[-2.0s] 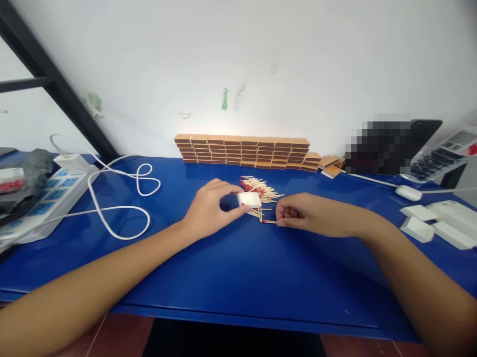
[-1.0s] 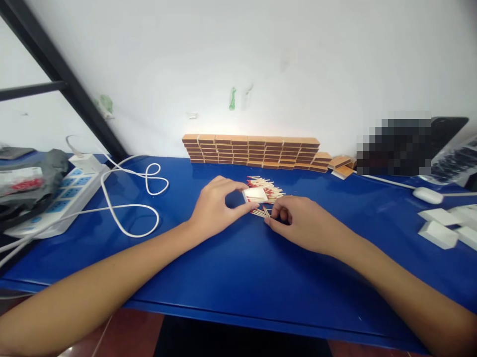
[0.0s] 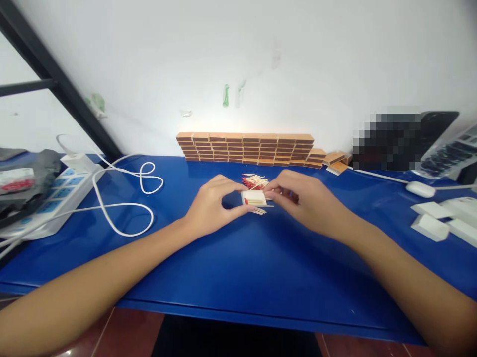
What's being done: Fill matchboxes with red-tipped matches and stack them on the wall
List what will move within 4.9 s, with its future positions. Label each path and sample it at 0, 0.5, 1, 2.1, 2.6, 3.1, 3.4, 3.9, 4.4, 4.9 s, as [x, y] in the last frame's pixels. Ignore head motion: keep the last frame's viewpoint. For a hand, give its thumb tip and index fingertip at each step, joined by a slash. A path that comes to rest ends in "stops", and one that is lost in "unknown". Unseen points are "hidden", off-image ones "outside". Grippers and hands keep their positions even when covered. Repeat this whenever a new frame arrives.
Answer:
white matchbox tray: [254, 198] [248, 188] [250, 193] [257, 202] [249, 188] [251, 191] [251, 194] [251, 196] [254, 201] [249, 193]
left hand: [253, 207]/[249, 192] [249, 197]/[243, 184] [251, 200]/[246, 189] [256, 214]/[252, 195] [249, 199]/[244, 185] [252, 201]/[246, 187] [252, 202]/[245, 189] [251, 206]/[246, 191] [255, 211]/[251, 195] [250, 201]/[245, 187]
right hand: [270, 194]/[267, 197] [266, 205]/[273, 211] [261, 205]/[272, 212] [267, 195]/[268, 197] [265, 208]/[266, 211] [268, 208]/[271, 214] [272, 208]/[276, 216] [278, 194]/[281, 199] [268, 199]/[268, 203] [271, 203]/[275, 209]

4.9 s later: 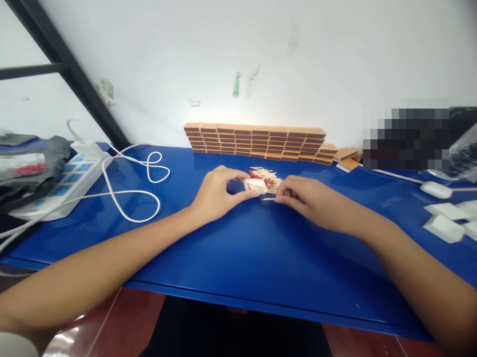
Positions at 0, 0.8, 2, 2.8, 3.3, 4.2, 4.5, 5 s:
white matchbox tray: [256, 186] [262, 204] [259, 199] [260, 202] [263, 206] [266, 208] [265, 209] [259, 200]
left hand: [256, 194]/[251, 181] [261, 215]/[260, 200] [257, 207]/[255, 194] [258, 209]/[257, 196] [266, 217]/[265, 201] [266, 221]/[266, 205] [264, 218]/[263, 202] [260, 210]/[258, 196]
right hand: [277, 197]/[281, 203] [271, 200]/[274, 206] [281, 198]/[286, 202] [283, 194]/[289, 202] [267, 204]/[274, 210] [275, 198]/[279, 200] [275, 198]/[281, 203] [263, 201]/[268, 206]

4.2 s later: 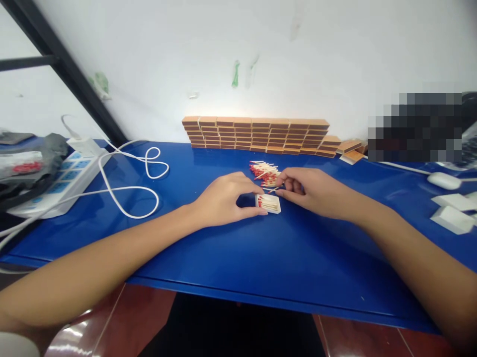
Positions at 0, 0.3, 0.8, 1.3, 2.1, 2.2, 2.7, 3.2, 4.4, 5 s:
white matchbox tray: [268, 203] [267, 204] [260, 195] [262, 196] [264, 199] [263, 198] [266, 202] [264, 199] [266, 201] [267, 201]
red-tipped match: hidden hidden hidden hidden hidden [274, 188] [274, 193] [263, 198] hidden hidden
left hand: [267, 216]/[267, 200] [266, 214]/[264, 198] [261, 205]/[258, 191] [261, 207]/[259, 188] [262, 209]/[263, 187] [262, 208]/[263, 186] [262, 211]/[265, 185] [261, 208]/[264, 183] [262, 210]/[265, 186] [263, 211]/[267, 187]
right hand: [276, 193]/[280, 195] [276, 193]/[283, 198] [264, 196]/[270, 201] [274, 194]/[275, 198] [280, 187]/[286, 192] [278, 188]/[286, 193] [279, 190]/[285, 195] [271, 197]/[275, 201] [272, 188]/[273, 191] [273, 189]/[274, 193]

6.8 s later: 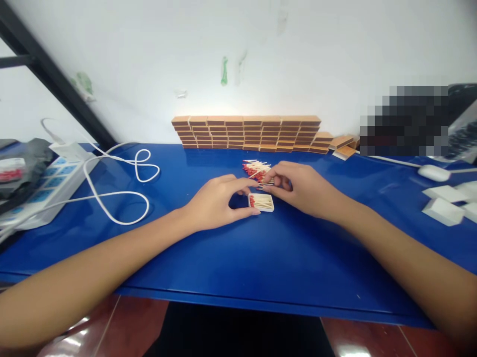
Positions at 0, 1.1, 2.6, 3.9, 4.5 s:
white matchbox tray: [261, 202] [260, 198] [258, 193] [258, 196] [259, 199]
right hand: [266, 186]/[267, 188] [279, 175]/[281, 179] [273, 185]/[281, 190] [273, 181]/[277, 183] [268, 185]/[273, 188]

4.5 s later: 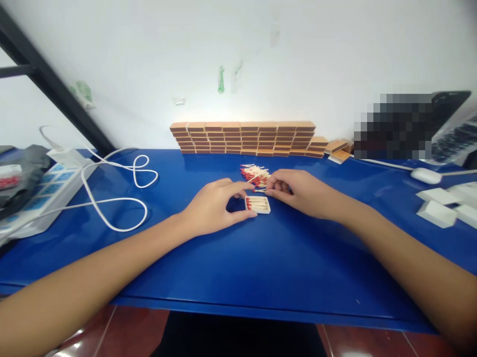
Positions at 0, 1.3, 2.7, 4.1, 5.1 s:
left hand: [255, 214]/[256, 189] [253, 214]/[256, 176] [254, 215]/[257, 177] stops
right hand: [266, 190]/[272, 194] [273, 185]/[273, 184] [275, 186]/[281, 191] [266, 204]/[270, 209] [275, 189]/[281, 195]

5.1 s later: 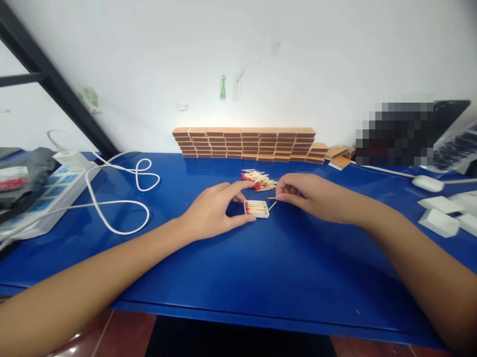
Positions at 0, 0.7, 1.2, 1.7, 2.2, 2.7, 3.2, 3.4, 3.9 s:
red-tipped match: [272, 205] [276, 194] [257, 208] hidden hidden hidden hidden hidden hidden
right hand: [274, 195]/[281, 201] [280, 192]/[285, 197] [264, 208]/[270, 215] [263, 210]/[272, 217] [275, 190]/[278, 191] [270, 192]/[276, 197] [268, 194]/[273, 199] [266, 195]/[270, 199] [266, 195]/[264, 194]

